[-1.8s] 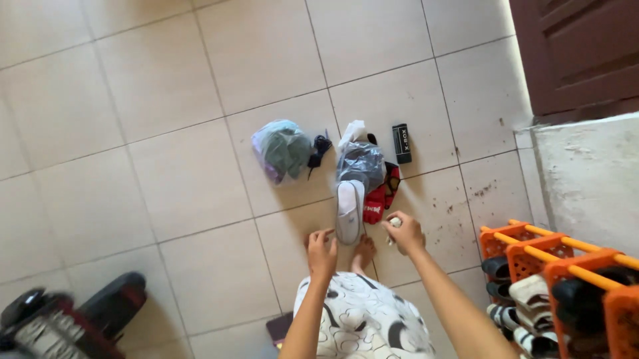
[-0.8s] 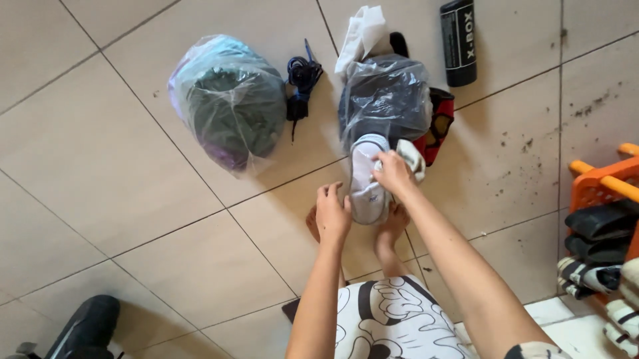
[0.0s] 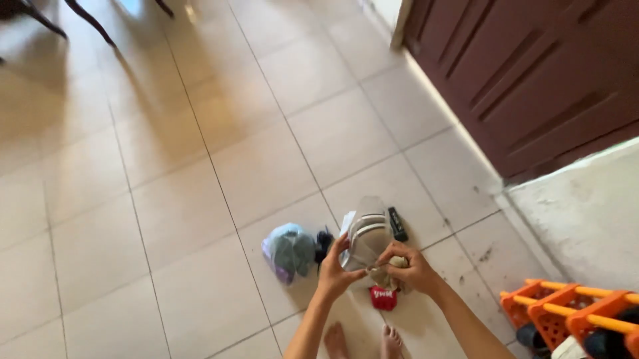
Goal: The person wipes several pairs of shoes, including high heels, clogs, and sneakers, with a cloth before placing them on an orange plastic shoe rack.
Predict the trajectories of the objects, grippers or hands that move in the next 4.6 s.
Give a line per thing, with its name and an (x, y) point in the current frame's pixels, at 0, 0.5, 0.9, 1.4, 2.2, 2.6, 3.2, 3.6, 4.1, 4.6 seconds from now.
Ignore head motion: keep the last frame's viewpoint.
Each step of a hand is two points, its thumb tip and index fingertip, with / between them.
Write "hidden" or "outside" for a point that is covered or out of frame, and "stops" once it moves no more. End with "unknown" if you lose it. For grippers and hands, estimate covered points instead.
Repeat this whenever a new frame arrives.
white slippers in clear plastic wrap: (367, 237) (452, 237) (547, 229) (599, 256) outside outside outside outside outside outside
crumpled off-white cloth: (393, 271) outside outside outside hidden hidden hidden hidden hidden hidden
left hand: (365, 272)/(342, 233) (527, 299)/(489, 255) outside outside unknown
right hand: (387, 268)/(383, 265) outside outside outside unknown

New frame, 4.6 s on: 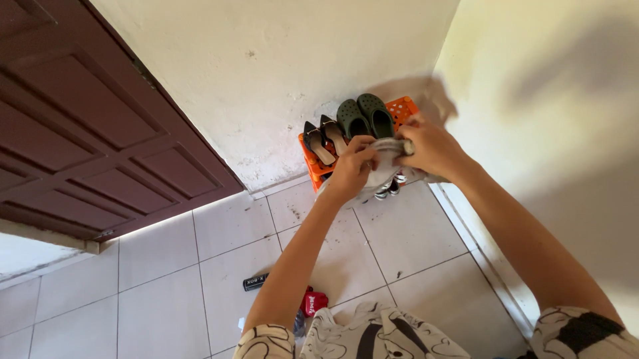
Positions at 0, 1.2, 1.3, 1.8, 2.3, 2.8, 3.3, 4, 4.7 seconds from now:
white slippers in clear plastic wrap: (381, 168) (343, 148) (343, 147) (342, 153) (315, 168) (309, 173) (309, 201) (349, 237) (352, 230)
crumpled off-white cloth: (419, 170) hidden hidden hidden (352, 256) (338, 256) (343, 264) (360, 286) (359, 255)
left hand: (366, 164)/(376, 160) (342, 177)/(340, 178) (342, 171)/(346, 176) (345, 177)/(345, 181) (325, 200)/(323, 198) (320, 210)/(317, 209) (322, 235)/(324, 234) (336, 261)/(327, 259) (339, 252)/(336, 245)
right hand: (396, 161)/(400, 139) (364, 179)/(359, 169) (365, 178)/(358, 168) (364, 191)/(356, 180) (359, 208)/(353, 203) (342, 207)/(336, 220) (340, 229)/(339, 234) (362, 254)/(364, 257) (362, 240)/(363, 240)

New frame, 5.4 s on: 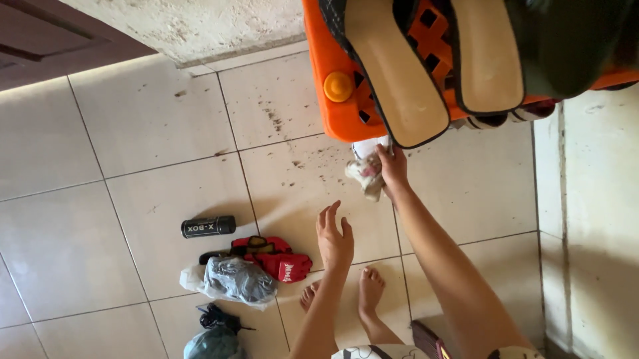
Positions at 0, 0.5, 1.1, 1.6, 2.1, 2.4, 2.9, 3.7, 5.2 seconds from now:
white slippers in clear plastic wrap: (367, 148) (365, 131) (392, 113) (392, 113) (392, 113) hidden hidden hidden hidden
crumpled off-white cloth: (365, 176) (366, 160) (358, 257) outside outside outside (155, 352) outside (181, 324)
plastic bag of teal and purple items: (213, 345) (213, 345) (213, 345) (213, 345) (213, 345) (213, 345) (208, 325) (220, 299) (196, 325)
left hand: (343, 219)/(338, 203) (337, 221)/(328, 206) (275, 312)/(263, 296) outside outside outside outside outside outside
right hand: (378, 145)/(383, 136) (375, 132)/(390, 126) (360, 227)/(366, 233) outside/(221, 347) outside outside (148, 356)/(138, 340) outside (171, 327)/(171, 308)

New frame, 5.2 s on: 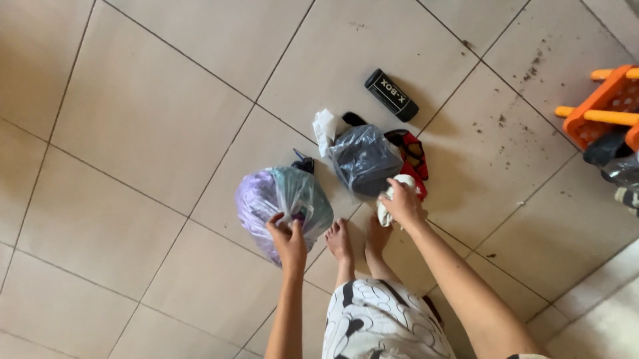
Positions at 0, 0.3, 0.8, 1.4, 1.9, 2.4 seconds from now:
crumpled off-white cloth: (391, 201) (385, 167) (371, 164) (350, 160) (341, 159) (382, 182)
plastic bag of teal and purple items: (285, 211) (293, 176) (296, 164) (271, 168) (302, 204) (302, 209)
plastic bag of dark gray items: (364, 160) (364, 160) (353, 142) (314, 146) (296, 153) (299, 158)
left hand: (294, 221)/(284, 216) (296, 190)/(293, 184) (312, 172)/(310, 168) (262, 184)/(286, 176) (292, 172)/(282, 169) (300, 180)/(294, 185)
right hand: (379, 197)/(387, 180) (374, 159)/(393, 133) (368, 148)/(382, 136) (338, 183)/(333, 172) (340, 174)/(334, 157) (380, 170)/(391, 157)

